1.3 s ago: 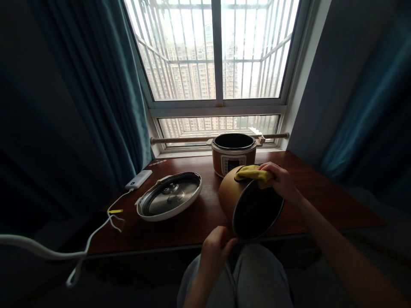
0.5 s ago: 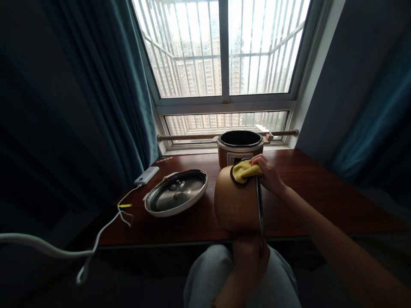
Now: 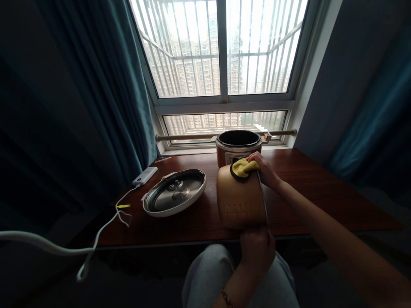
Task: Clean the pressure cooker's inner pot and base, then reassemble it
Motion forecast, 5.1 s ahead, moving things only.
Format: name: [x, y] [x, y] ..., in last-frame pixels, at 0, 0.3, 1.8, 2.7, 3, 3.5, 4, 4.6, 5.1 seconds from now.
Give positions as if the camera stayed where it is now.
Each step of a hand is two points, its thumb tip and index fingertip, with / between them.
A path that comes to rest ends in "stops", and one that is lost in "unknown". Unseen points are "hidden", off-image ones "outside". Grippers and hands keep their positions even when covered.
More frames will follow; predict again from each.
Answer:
yellow cleaning cloth: [243, 168] [245, 166] [232, 200] [248, 191] [241, 187] [247, 197] [229, 213] [228, 214] [245, 197]
right hand: [249, 168]/[250, 164] [251, 170]/[248, 163] [239, 195]/[231, 182] [264, 186]/[257, 189] [266, 189]/[258, 192] [264, 188]/[258, 191] [265, 186]/[256, 184] [263, 204]/[258, 212] [261, 195]/[256, 196]

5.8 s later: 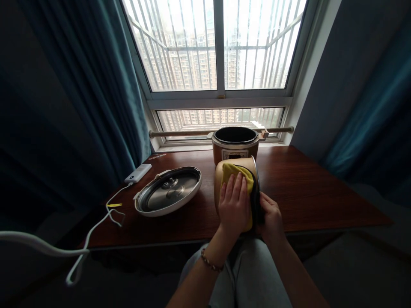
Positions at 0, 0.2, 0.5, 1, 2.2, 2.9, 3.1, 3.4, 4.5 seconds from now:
yellow cleaning cloth: [240, 191] [234, 200] [221, 202] [223, 213] [223, 202] [225, 213] [221, 207] [241, 206] [220, 207]
left hand: [245, 195]/[246, 178] [242, 212]/[241, 195] [226, 213]/[218, 197] [214, 209]/[214, 198] [231, 211]/[226, 197] [217, 208]/[212, 196] [223, 212]/[213, 198] [250, 219]/[250, 206] [225, 214]/[214, 201]
right hand: [257, 194]/[252, 192] [257, 193]/[253, 192] [257, 191]/[251, 189] [258, 208]/[253, 206] [255, 189]/[249, 191] [257, 201]/[251, 198] [259, 200]/[253, 197] [256, 195]/[251, 195] [258, 198]/[252, 200]

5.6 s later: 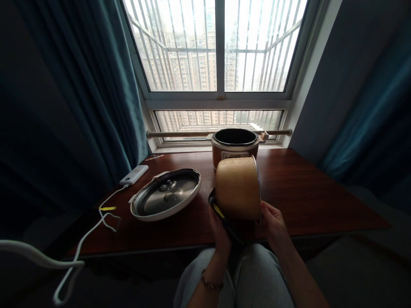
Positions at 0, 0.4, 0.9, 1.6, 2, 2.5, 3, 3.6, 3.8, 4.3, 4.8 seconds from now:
yellow cleaning cloth: [222, 216] [222, 210] [232, 209] [224, 217] [225, 211] [223, 216] [222, 219] [235, 208] [223, 209] [222, 216] [235, 210]
left hand: [217, 210]/[215, 201] [229, 218]/[215, 205] [242, 221]/[234, 205] [219, 212]/[215, 201] [238, 221]/[228, 206] [216, 212]/[207, 200] [218, 212]/[213, 201] [243, 221]/[242, 206] [224, 213]/[212, 201] [218, 211]/[213, 201] [244, 224]/[243, 210]
right hand: [261, 204]/[254, 202] [262, 201]/[254, 200] [260, 197]/[253, 197] [260, 205]/[253, 202] [258, 204]/[252, 203] [258, 197]/[251, 196] [258, 207]/[252, 204] [258, 196]/[252, 195] [259, 189]/[251, 190] [258, 201]/[252, 200] [260, 197]/[253, 198]

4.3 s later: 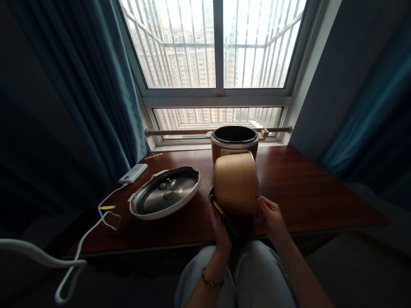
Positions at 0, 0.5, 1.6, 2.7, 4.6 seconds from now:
yellow cleaning cloth: [222, 214] [235, 208] [226, 220] stops
left hand: [218, 209]/[213, 199] [244, 222]/[243, 208] [219, 213]/[210, 200] stops
right hand: [258, 199]/[252, 198] [260, 195]/[252, 196] [259, 202]/[252, 200] [260, 199]/[254, 195] [261, 191]/[255, 198]

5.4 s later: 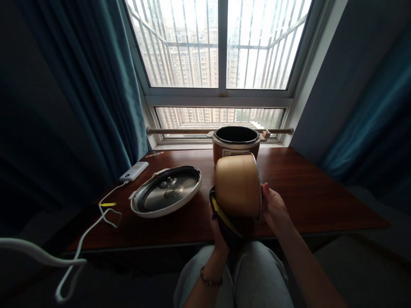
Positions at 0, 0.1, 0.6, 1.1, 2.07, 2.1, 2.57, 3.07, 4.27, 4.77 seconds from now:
gold inner pot: [238, 187] [238, 186] [238, 188] [238, 190] [239, 190] [239, 190] [240, 186] [240, 185] [241, 213] [240, 219]
yellow cleaning cloth: [225, 220] [225, 219] [224, 214] [231, 208] [226, 212] [226, 211] [229, 211] [228, 213] [237, 212] [227, 231]
right hand: [265, 185]/[254, 186] [264, 192]/[254, 188] [261, 203]/[256, 205] [260, 202]/[257, 207] [258, 205]/[251, 198] [258, 205]/[251, 198] [258, 187]/[251, 185] [261, 200]/[253, 200] [272, 233]/[260, 221] unknown

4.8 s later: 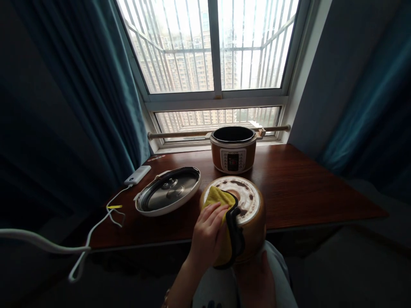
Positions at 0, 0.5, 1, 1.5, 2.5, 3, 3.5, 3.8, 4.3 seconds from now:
yellow cleaning cloth: [223, 222] [229, 223] [210, 217] [228, 189] [217, 230] [238, 226] [234, 227] [256, 218] [225, 216]
left hand: [224, 224]/[232, 211] [233, 234]/[242, 216] [214, 207]/[220, 195] [235, 178]/[237, 178] [211, 223]/[211, 204] [245, 231]/[244, 202] [206, 212]/[195, 197] stops

